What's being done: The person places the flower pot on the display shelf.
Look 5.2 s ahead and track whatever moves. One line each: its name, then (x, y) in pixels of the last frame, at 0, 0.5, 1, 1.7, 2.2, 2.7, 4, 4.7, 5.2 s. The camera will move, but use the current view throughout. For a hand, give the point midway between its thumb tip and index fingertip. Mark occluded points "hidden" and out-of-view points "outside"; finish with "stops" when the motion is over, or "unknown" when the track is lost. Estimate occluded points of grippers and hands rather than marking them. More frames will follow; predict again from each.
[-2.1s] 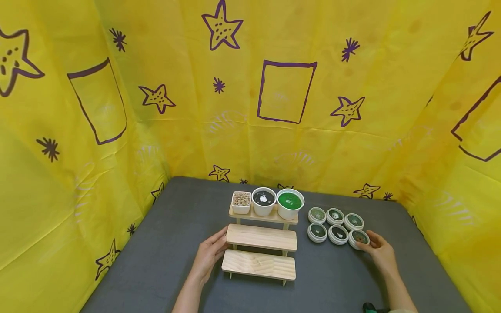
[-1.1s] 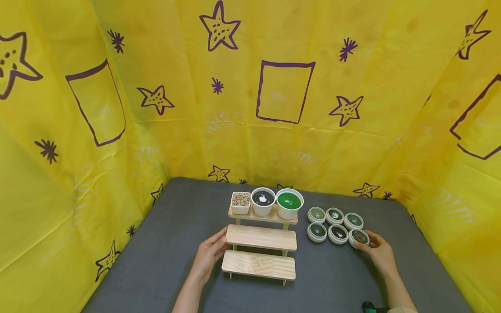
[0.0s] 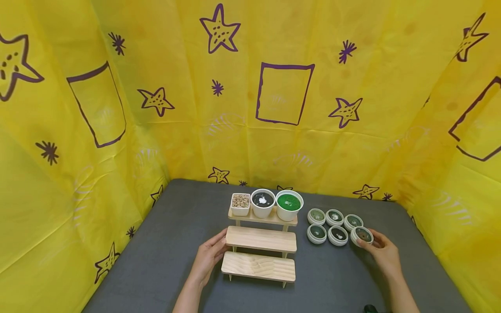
small white pot with teal top and brown center: (362, 236) (354, 229) (341, 227) (325, 231) (312, 236) (297, 239) (248, 237) (239, 235) (238, 233)
right hand: (363, 237) (355, 230) (342, 227) (325, 231) (311, 236) (295, 241) (243, 238) (234, 236) (232, 234)

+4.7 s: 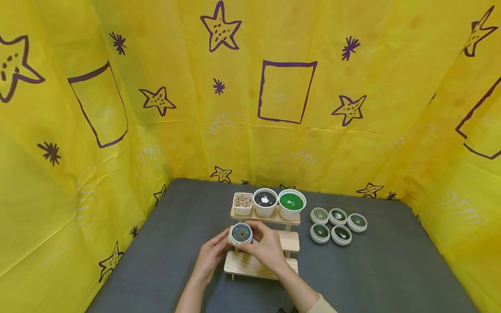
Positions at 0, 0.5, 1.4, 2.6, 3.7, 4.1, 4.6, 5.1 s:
right hand: (236, 236) (234, 234) (235, 232) (251, 237) (284, 240) (298, 240) (318, 236) (336, 230)

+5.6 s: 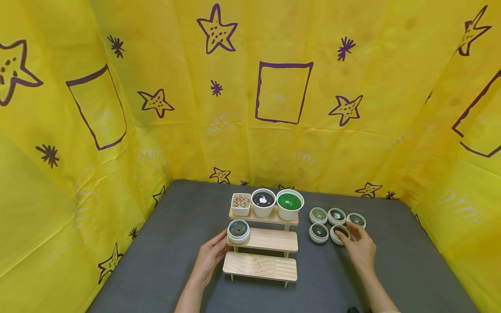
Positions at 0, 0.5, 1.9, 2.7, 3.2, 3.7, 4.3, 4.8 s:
small white pot with dark navy top: (340, 234) (339, 234) (340, 235) (342, 233) (342, 230) (334, 228) (323, 228) (314, 231)
right hand: (340, 228) (343, 230) (340, 235) (341, 232) (342, 229) (334, 227) (322, 228) (312, 231)

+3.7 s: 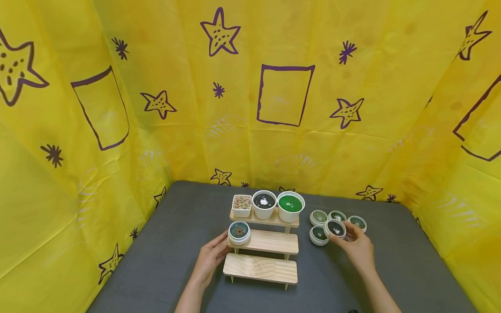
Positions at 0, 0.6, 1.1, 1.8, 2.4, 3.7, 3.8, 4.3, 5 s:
small white pot with dark navy top: (335, 230) (324, 230) (315, 233) (294, 238) (275, 238) (263, 235) stops
right hand: (335, 229) (323, 230) (313, 233) (291, 240) (271, 241) (259, 237) (259, 237) (259, 237) (267, 239)

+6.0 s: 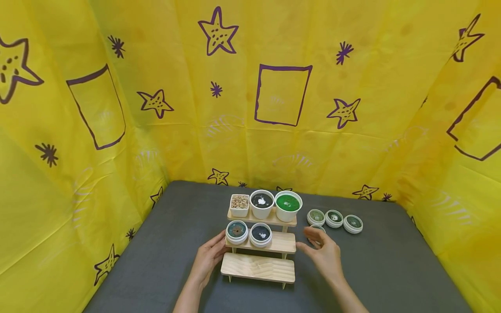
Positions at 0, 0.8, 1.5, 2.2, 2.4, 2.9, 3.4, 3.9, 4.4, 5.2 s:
small white pot with dark green top: (317, 229) (317, 229) (317, 234) (316, 234) (316, 234) (316, 234) (314, 232) (313, 229) (312, 232) (300, 237)
right hand: (299, 239) (321, 230) (318, 234) (317, 236) (317, 236) (317, 236) (315, 233) (313, 230) (312, 234) (300, 240)

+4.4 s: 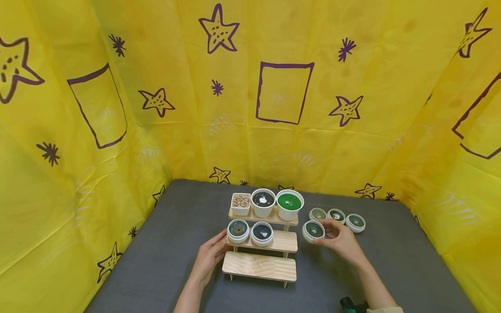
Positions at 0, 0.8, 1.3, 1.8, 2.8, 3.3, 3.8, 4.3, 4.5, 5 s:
small white pot with dark green top: (313, 231) (301, 237) (295, 237) (291, 237) stops
right hand: (313, 233) (301, 239) (296, 241) (291, 241) (291, 241) (307, 235) (328, 224) (353, 211) (358, 212) (361, 221)

